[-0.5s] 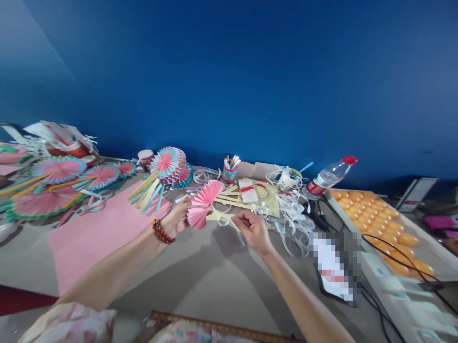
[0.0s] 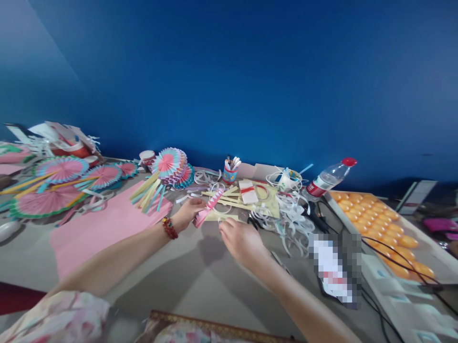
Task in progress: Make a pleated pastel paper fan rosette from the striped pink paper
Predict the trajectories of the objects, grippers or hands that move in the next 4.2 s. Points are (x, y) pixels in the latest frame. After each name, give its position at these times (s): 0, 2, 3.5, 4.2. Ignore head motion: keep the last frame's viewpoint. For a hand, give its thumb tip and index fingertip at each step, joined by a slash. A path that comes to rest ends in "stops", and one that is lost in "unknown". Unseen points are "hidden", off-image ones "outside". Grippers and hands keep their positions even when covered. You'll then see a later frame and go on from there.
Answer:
pleated pink paper fan with pastel stripes: (208, 207) (206, 206) hidden (217, 219)
right hand: (225, 231)/(223, 235) (223, 231)/(222, 234) (222, 221)/(220, 226) (217, 207)/(216, 209)

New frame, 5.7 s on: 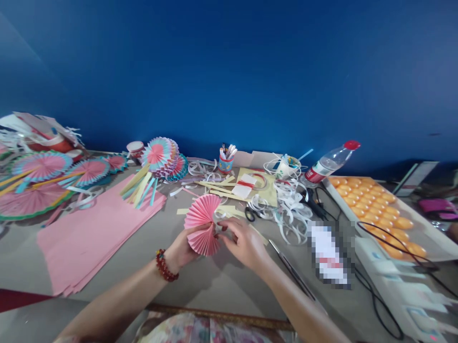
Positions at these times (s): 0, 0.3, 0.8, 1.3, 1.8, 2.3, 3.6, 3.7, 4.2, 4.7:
pleated pink paper fan with pastel stripes: (204, 225) (205, 228) (206, 236) (209, 241) (217, 232) (217, 259) (215, 264) (213, 262) (214, 264) (218, 262)
left hand: (211, 225)/(212, 224) (212, 227)/(215, 227) (212, 233)/(218, 234) (215, 238)/(220, 239) (199, 252)/(207, 246) (217, 242)/(218, 240) (220, 249)/(219, 255) (218, 245)/(217, 255) (223, 243)/(217, 254) (220, 247)/(218, 256)
right hand: (223, 234)/(218, 226) (226, 234)/(225, 239) (233, 231)/(238, 238) (230, 230)/(234, 238) (226, 234)/(229, 240) (224, 236)/(227, 244) (215, 233)/(220, 236) (216, 227)/(219, 227) (230, 244)/(226, 244) (227, 253)/(227, 259)

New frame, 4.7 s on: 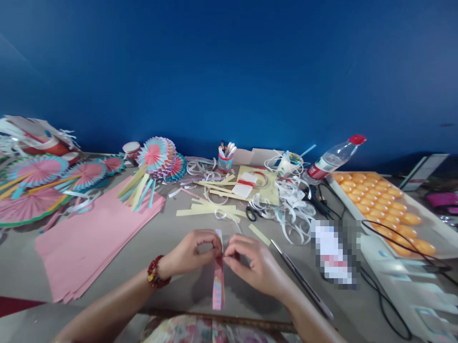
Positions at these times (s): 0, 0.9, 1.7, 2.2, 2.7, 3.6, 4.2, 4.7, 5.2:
pleated pink paper fan with pastel stripes: (218, 267) (218, 267) (214, 268) (217, 265) (216, 267) (217, 265) (213, 256) (216, 252) (215, 250)
left hand: (221, 251)/(218, 260) (219, 253)/(219, 258) (218, 251)/(218, 255) (220, 251)/(221, 255) (220, 251)/(221, 255) (218, 247)/(218, 253) (214, 240)/(215, 247) (210, 237)/(212, 243) (209, 238)/(212, 244)
right hand: (228, 257)/(228, 263) (225, 257)/(227, 257) (226, 259)/(226, 262) (227, 259)/(227, 260) (224, 256)/(226, 261) (224, 252)/(228, 259) (228, 254)/(230, 261) (230, 257)/(232, 263) (233, 258)/(236, 267)

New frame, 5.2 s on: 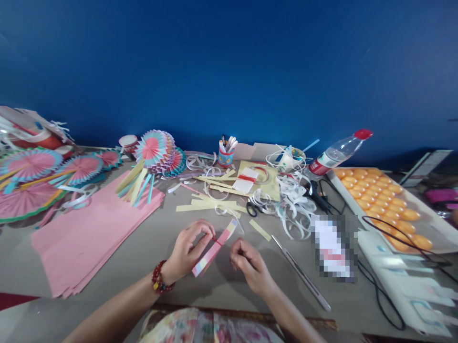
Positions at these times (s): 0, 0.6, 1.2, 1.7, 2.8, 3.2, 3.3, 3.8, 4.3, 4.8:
left hand: (210, 234)/(213, 240) (210, 232)/(210, 238) (209, 232)/(209, 241) (213, 239)/(214, 247) (218, 244)/(220, 247) (219, 241)/(220, 246) (219, 241)/(220, 246) (219, 238)/(221, 244) (221, 238)/(222, 242) (221, 240)/(217, 236)
right hand: (233, 253)/(237, 263) (235, 246)/(235, 254) (229, 243)/(230, 252) (230, 246)/(231, 255) (222, 236)/(226, 245) (230, 235)/(227, 236) (228, 243)/(226, 242) (228, 244)/(226, 249) (228, 243)/(227, 253) (231, 243)/(232, 251)

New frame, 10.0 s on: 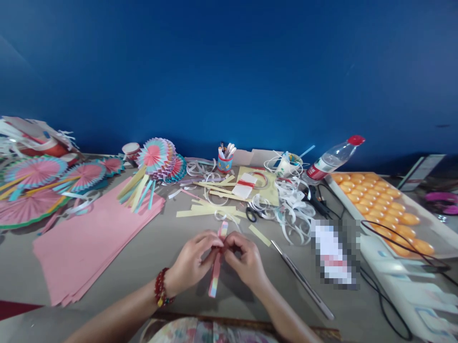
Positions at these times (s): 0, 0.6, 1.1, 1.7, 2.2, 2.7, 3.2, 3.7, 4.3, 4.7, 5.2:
pleated pink paper fan with pastel stripes: (218, 255) (218, 254) (218, 254) (221, 255) (220, 251) (216, 252) (213, 246) (216, 243) (218, 249) (215, 249) (215, 242)
left hand: (215, 249)/(224, 249) (213, 242)/(217, 245) (213, 242)/(215, 245) (214, 246)/(217, 248) (206, 245)/(207, 250) (208, 241)/(207, 245) (207, 234)/(206, 236) (211, 234)/(213, 237) (218, 234)/(216, 235) (216, 235)/(214, 240) (216, 232)/(214, 234)
right hand: (228, 251)/(230, 256) (228, 249)/(227, 254) (226, 246)/(227, 252) (230, 250)/(234, 254) (233, 248)/(235, 252) (229, 251)/(233, 257) (230, 242)/(234, 249) (227, 237)/(227, 239) (221, 228)/(218, 232) (249, 213)/(248, 213) (262, 217)/(259, 213)

